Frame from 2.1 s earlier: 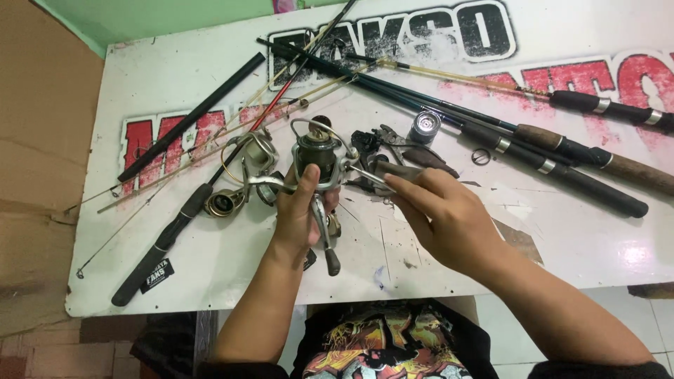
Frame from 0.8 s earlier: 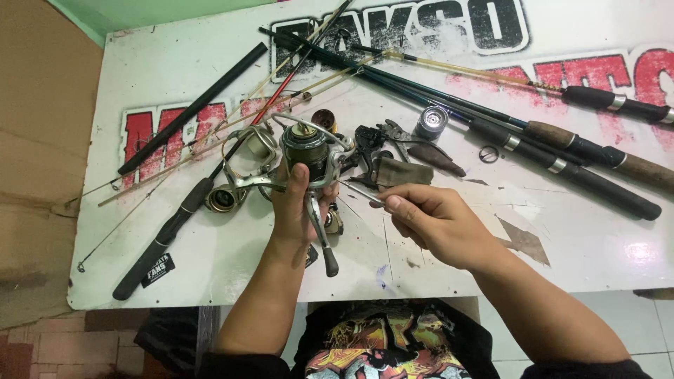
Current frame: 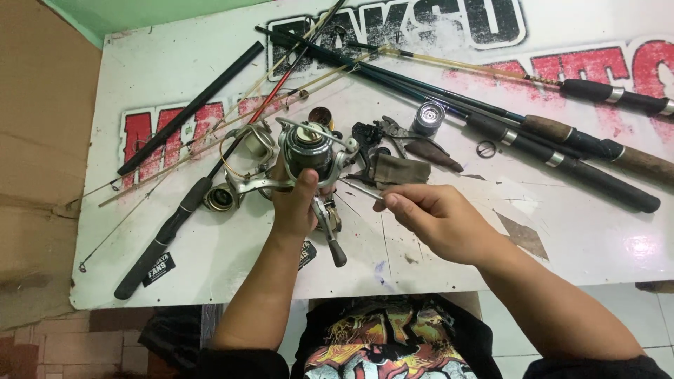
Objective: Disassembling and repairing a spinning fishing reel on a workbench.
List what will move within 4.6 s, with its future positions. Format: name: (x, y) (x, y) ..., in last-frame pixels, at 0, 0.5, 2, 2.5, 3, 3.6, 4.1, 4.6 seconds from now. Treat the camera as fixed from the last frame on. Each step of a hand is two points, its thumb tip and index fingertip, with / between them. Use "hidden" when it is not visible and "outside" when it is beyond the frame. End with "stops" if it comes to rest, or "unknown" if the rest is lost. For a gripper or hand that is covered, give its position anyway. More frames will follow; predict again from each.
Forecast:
thin metal screwdriver: (372, 194) (368, 190) (366, 186) (368, 189) (365, 180) (374, 179) (377, 183) (381, 172)
left hand: (307, 167)/(312, 142) (302, 162)/(310, 142) (314, 157)/(321, 144) (318, 160)/(323, 147) (317, 157)/(314, 142) (297, 157)/(324, 148) (316, 177)/(309, 144) (319, 167)/(311, 144)
right hand: (391, 199)/(375, 206) (384, 199)/(373, 193) (395, 195)/(380, 186) (383, 199)/(373, 194) (389, 182)/(385, 182) (387, 188)/(380, 180) (397, 192)/(381, 192) (393, 179)/(392, 167)

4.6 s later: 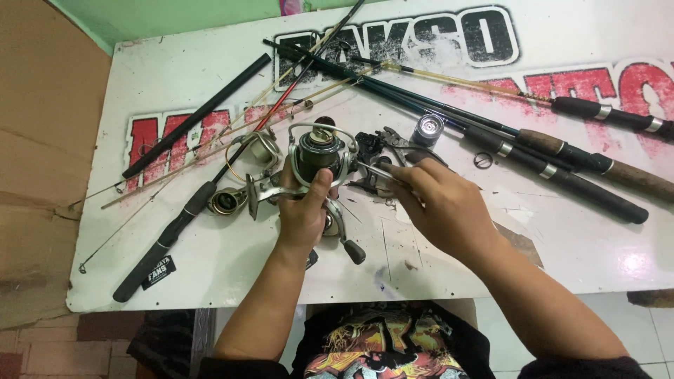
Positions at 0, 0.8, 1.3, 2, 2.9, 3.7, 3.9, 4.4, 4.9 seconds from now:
silver spinning reel with dark spool: (319, 168) (364, 173) (358, 167) (323, 174) (349, 168) (324, 163) (324, 162) (322, 160) (318, 162)
thin metal screwdriver: (385, 176) (418, 128) (423, 147) (392, 146) (403, 157) (357, 167) (357, 169) (357, 173) (365, 179)
left hand: (325, 170)/(319, 148) (382, 187)/(363, 146) (368, 172)/(349, 132) (312, 174)/(326, 151) (331, 168)/(352, 155) (293, 154)/(334, 136) (299, 154)/(323, 141) (305, 159)/(320, 137) (315, 167)/(318, 137)
right hand: (397, 183)/(396, 171) (387, 158)/(384, 136) (401, 156)/(397, 137) (368, 168)/(364, 148) (361, 169)/(366, 150) (370, 179)/(354, 163) (372, 179)/(355, 166) (374, 182)/(355, 173) (383, 190)/(366, 180)

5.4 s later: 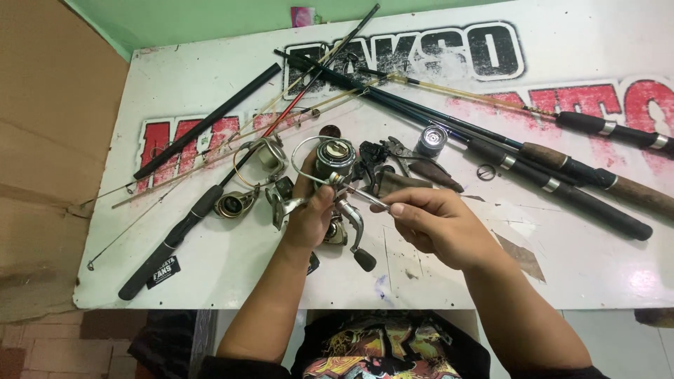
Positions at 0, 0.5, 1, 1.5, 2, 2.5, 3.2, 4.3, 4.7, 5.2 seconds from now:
silver spinning reel with dark spool: (332, 176) (339, 185) (335, 187) (332, 186) (331, 185) (332, 185) (331, 179) (331, 179) (340, 188) (317, 193)
thin metal screwdriver: (375, 201) (371, 205) (365, 207) (364, 206) (364, 205) (366, 204) (373, 202) (372, 203) (358, 203) (388, 195)
left hand: (330, 184)/(323, 140) (319, 175)/(338, 155) (311, 174)/(335, 159) (303, 169)/(327, 156) (304, 171)/(324, 157) (307, 172)/(325, 156) (328, 175)/(324, 150) (327, 177)/(324, 153) (314, 175)/(335, 158) (282, 162)/(342, 170)
right hand: (399, 206)/(379, 204) (391, 219)/(375, 208) (386, 221)/(366, 212) (384, 219)/(366, 212) (383, 216)/(365, 211) (385, 216)/(367, 210) (393, 216)/(374, 206) (390, 209)/(373, 211) (374, 210)/(369, 202) (396, 210)/(388, 194)

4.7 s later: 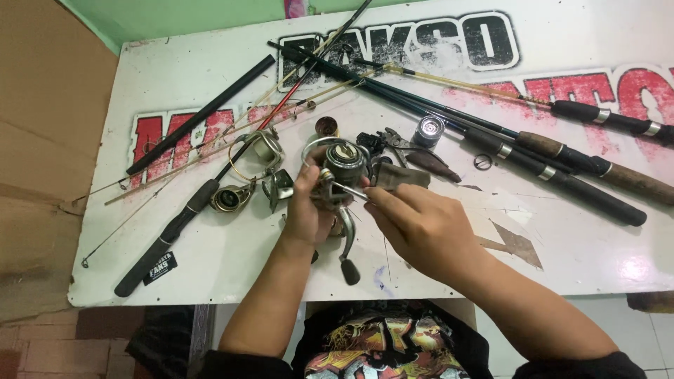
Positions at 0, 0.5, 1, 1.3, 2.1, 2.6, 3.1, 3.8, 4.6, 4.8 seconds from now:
silver spinning reel with dark spool: (338, 179) (315, 185) (311, 183) (312, 182) (317, 181) (319, 186) (323, 178) (325, 175) stops
thin metal screwdriver: (358, 194) (388, 185) (383, 195) (377, 200) (373, 191) (368, 202) (374, 194) stops
left hand: (311, 166)/(332, 148) (278, 153)/(340, 160) (278, 152)/(332, 162) (278, 154)/(332, 164) (273, 150)/(338, 168) (282, 149)/(343, 168) (294, 152)/(339, 150) (298, 147)/(338, 151) (305, 155)/(324, 143) (305, 155)/(321, 140)
right hand: (375, 200)/(369, 192) (397, 200)/(388, 184) (392, 210)/(385, 196) (388, 212)/(375, 197) (395, 198)/(383, 190) (388, 203)/(374, 196) (382, 206)/(372, 191) (387, 208)/(370, 193) (398, 204)/(377, 198) (399, 199)/(378, 203)

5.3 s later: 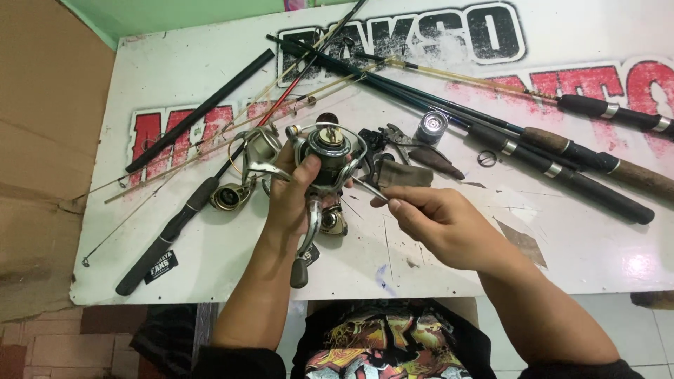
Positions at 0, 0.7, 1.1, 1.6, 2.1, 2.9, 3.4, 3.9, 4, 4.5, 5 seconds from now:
silver spinning reel with dark spool: (326, 165) (325, 166) (325, 165) (341, 168) (347, 171) (321, 164) (318, 164) (316, 166) (316, 166) (321, 163) (336, 170)
thin metal screwdriver: (377, 193) (371, 190) (370, 190) (392, 165) (396, 137) (378, 185) (382, 184) (385, 186) (386, 185) (389, 186) (404, 204)
left hand: (313, 155)/(318, 143) (311, 158)/(317, 146) (313, 158)/(326, 148) (340, 171)/(326, 148) (313, 152)/(333, 130) (321, 160)/(308, 125) (336, 168)/(299, 126) (344, 180)/(292, 128) (347, 178)/(295, 126) (354, 178)/(302, 126) (356, 185)/(316, 132)
right hand: (400, 206)/(373, 198) (394, 214)/(372, 192) (391, 202)/(377, 196) (374, 186)/(380, 153) (378, 158)/(380, 136) (393, 204)/(386, 189) (399, 198)/(386, 188) (406, 200)/(390, 193) (398, 204)/(392, 187) (398, 200)/(394, 180) (398, 227)/(394, 197)

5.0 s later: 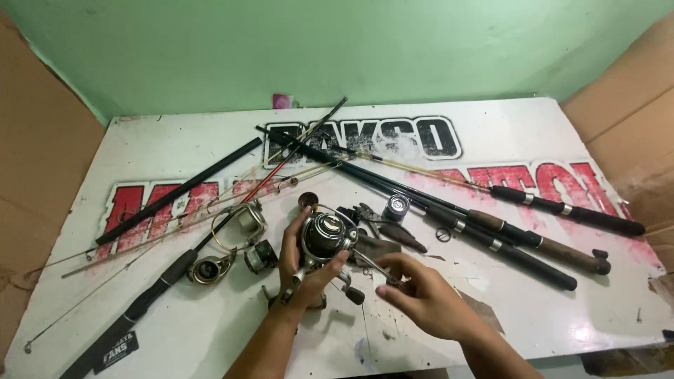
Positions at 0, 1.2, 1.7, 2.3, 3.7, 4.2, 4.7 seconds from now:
silver spinning reel with dark spool: (324, 242) (333, 228) (328, 228) (326, 228) stops
thin metal screwdriver: (382, 272) (386, 253) (381, 255) (378, 252) (371, 239) stops
left hand: (342, 255)/(308, 209) (351, 239)/(322, 194) (347, 241)/(315, 193) (344, 240)/(312, 193) stops
right hand: (379, 292)/(373, 266) (394, 268)/(392, 255) (385, 276)/(388, 267) (380, 269)/(381, 256) (381, 261)/(377, 240) (382, 256)/(380, 238) (385, 254)/(374, 239)

